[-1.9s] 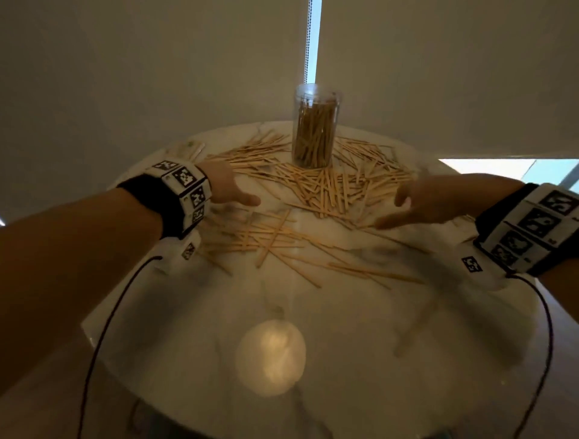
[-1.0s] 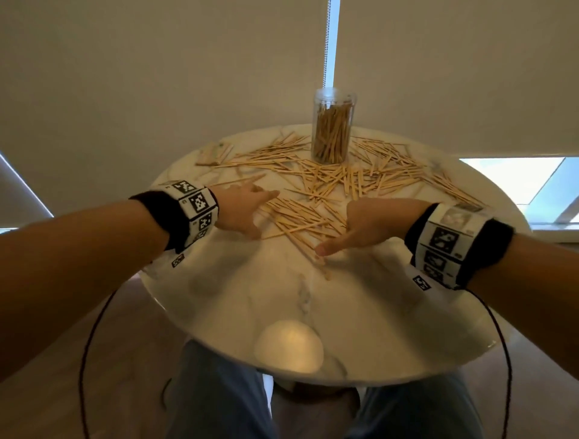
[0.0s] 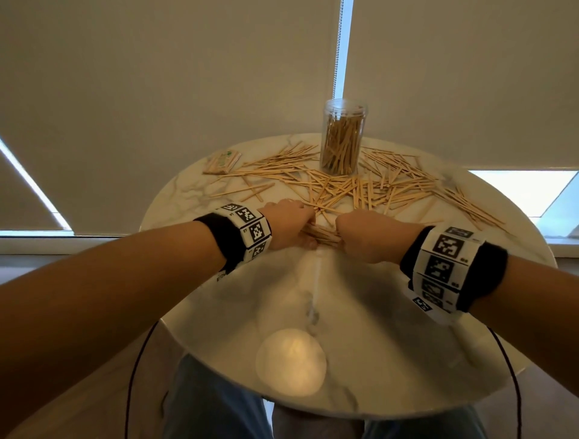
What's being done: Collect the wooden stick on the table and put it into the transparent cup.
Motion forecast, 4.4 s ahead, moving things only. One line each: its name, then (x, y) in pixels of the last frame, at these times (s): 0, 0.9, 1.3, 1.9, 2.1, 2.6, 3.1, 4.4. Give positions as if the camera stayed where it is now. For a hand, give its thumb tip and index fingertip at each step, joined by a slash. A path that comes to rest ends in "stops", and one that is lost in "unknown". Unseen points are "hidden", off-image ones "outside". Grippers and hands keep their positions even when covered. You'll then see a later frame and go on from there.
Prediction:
bundle of wooden sticks: (323, 235) (328, 217) (337, 214) (336, 195) (315, 173) (324, 147) (287, 150) (301, 200)
left hand: (316, 247)/(307, 226) (325, 220)/(314, 218) (347, 223)/(331, 218) (316, 203)/(292, 211) (313, 183)/(286, 198) (336, 150)/(335, 165) (299, 148)/(311, 168) (306, 240)/(300, 224)
right hand: (343, 239)/(346, 239) (340, 228)/(347, 228) (347, 219)/(350, 214) (377, 193)/(386, 198) (377, 172)/(387, 191) (325, 183)/(322, 190) (351, 146)/(341, 158) (388, 231)/(384, 224)

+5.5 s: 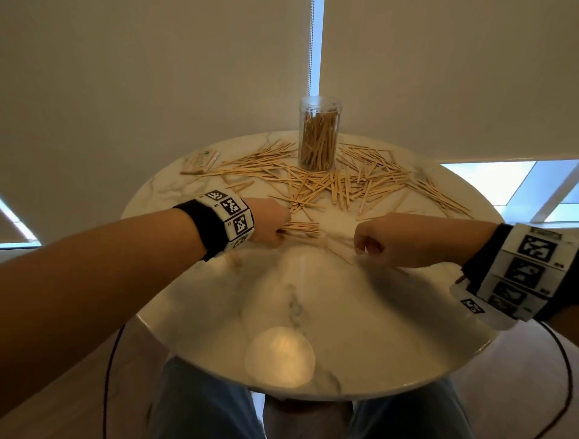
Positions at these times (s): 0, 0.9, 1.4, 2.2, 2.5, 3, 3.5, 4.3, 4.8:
bundle of wooden sticks: (294, 227) (229, 227) (269, 225) (272, 176) (295, 180) (278, 156) (306, 183) (315, 175) (308, 171)
left hand: (283, 238)/(278, 226) (213, 248)/(230, 239) (260, 237)/(256, 228) (285, 172)/(292, 182) (316, 142)/(321, 178) (302, 132)/(301, 155) (327, 204)/(326, 202) (274, 130)/(286, 161) (312, 150)/(303, 166)
right hand: (368, 255)/(361, 253) (348, 221)/(358, 232) (358, 197)/(361, 214) (343, 163)/(336, 188) (297, 196)/(299, 220) (282, 224)/(290, 230) (299, 156)/(303, 188) (355, 143)/(366, 170) (311, 140)/(316, 163)

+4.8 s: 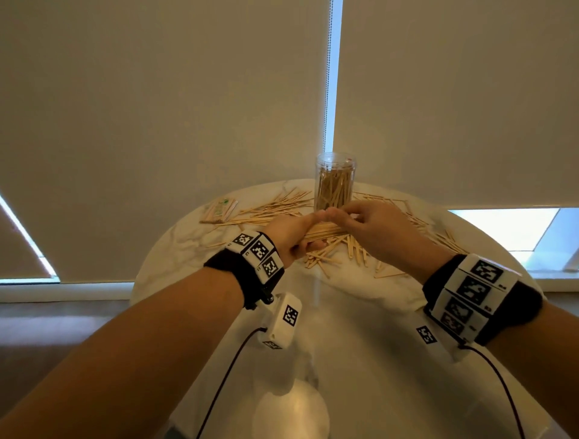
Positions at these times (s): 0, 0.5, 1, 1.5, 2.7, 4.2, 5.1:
bundle of wooden sticks: (326, 231) (359, 136) (342, 133) (335, 167) hidden hidden hidden
bundle of wooden sticks: (342, 246) (342, 246) (342, 246) (342, 246) (342, 246) (323, 211) (306, 184)
left hand: (329, 210)/(319, 223) (332, 188)/(309, 179) (347, 179)/(324, 170) (344, 181)/(322, 172) (267, 219)/(260, 214) (300, 229)/(300, 227) (316, 171)/(322, 184)
right hand: (328, 206)/(333, 225) (368, 115)/(371, 129) (347, 115)/(355, 126) (327, 155)/(334, 158) (404, 234)/(376, 211) (364, 218)/(367, 221) (313, 194)/(307, 197)

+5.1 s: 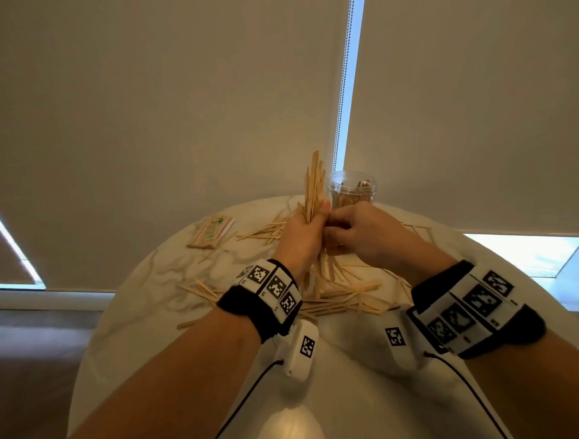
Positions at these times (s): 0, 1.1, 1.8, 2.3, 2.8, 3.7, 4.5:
bundle of wooden sticks: (315, 213) (315, 198) (351, 223) (315, 214) (307, 212) (325, 212) (329, 217)
left hand: (328, 199)/(335, 214) (335, 176)/(329, 203) (367, 230)/(367, 237) (273, 151)/(308, 192) (280, 162)/(298, 191) (308, 151)/(323, 178) (325, 170)/(325, 193)
right hand: (324, 229)/(316, 232) (327, 247)/(331, 239) (351, 175)/(335, 194) (322, 279)/(323, 258) (316, 270)/(314, 252) (315, 238)/(331, 245) (319, 230)/(333, 219)

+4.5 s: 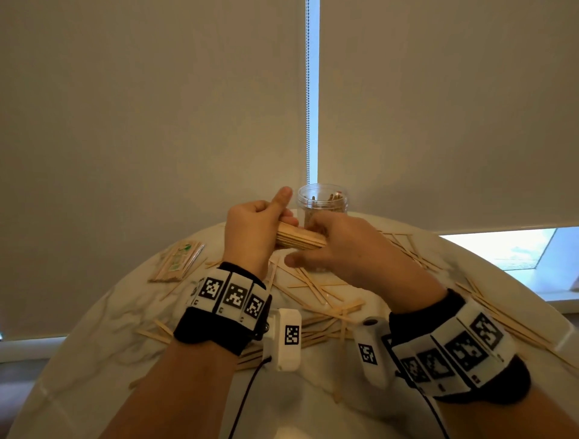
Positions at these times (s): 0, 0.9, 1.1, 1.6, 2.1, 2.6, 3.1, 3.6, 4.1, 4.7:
bundle of wooden sticks: (297, 237) (349, 197) (344, 180) (327, 202) (324, 222) (325, 222) hidden hidden hidden hidden
bundle of wooden sticks: (327, 326) (327, 326) (327, 326) (327, 326) (327, 326) (327, 326) (327, 326) (349, 371) (327, 358) (333, 352)
left hand: (287, 187)/(291, 211) (292, 212)/(300, 212) (329, 220)/(290, 209) (340, 217)/(307, 202) (336, 221)/(303, 204) (337, 225)/(302, 205) (333, 238)/(289, 223) (264, 363)/(256, 325) (282, 341)/(283, 327) (284, 338)/(281, 318)
right hand: (285, 254)/(301, 240) (358, 175)/(372, 214) (347, 159)/(368, 181) (314, 189)/(336, 184) (313, 196)/(312, 200) (315, 191)/(313, 195) (346, 194)/(347, 198) (437, 386)/(458, 352) (367, 358)/(369, 340) (380, 350)/(382, 349)

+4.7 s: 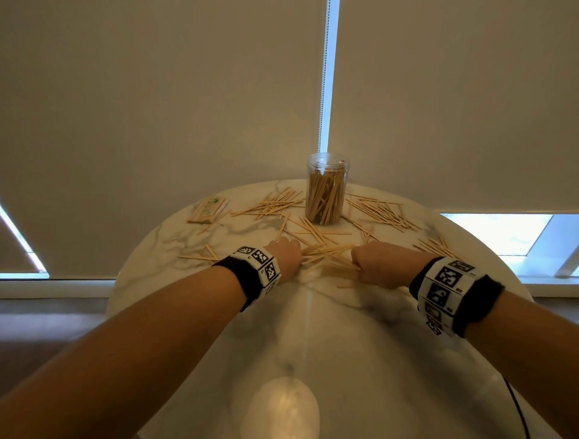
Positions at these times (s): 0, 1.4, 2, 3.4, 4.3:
bundle of wooden sticks: (326, 255) (278, 208) (284, 228) (300, 224) (319, 167)
left hand: (292, 261)/(290, 250) (265, 176)/(275, 184) (286, 194)/(304, 216) (294, 189)/(301, 199) (286, 152)/(307, 157)
right hand: (360, 270)/(362, 271) (294, 251)/(294, 260) (306, 216)/(313, 215) (294, 261)/(302, 271) (343, 155)/(344, 185)

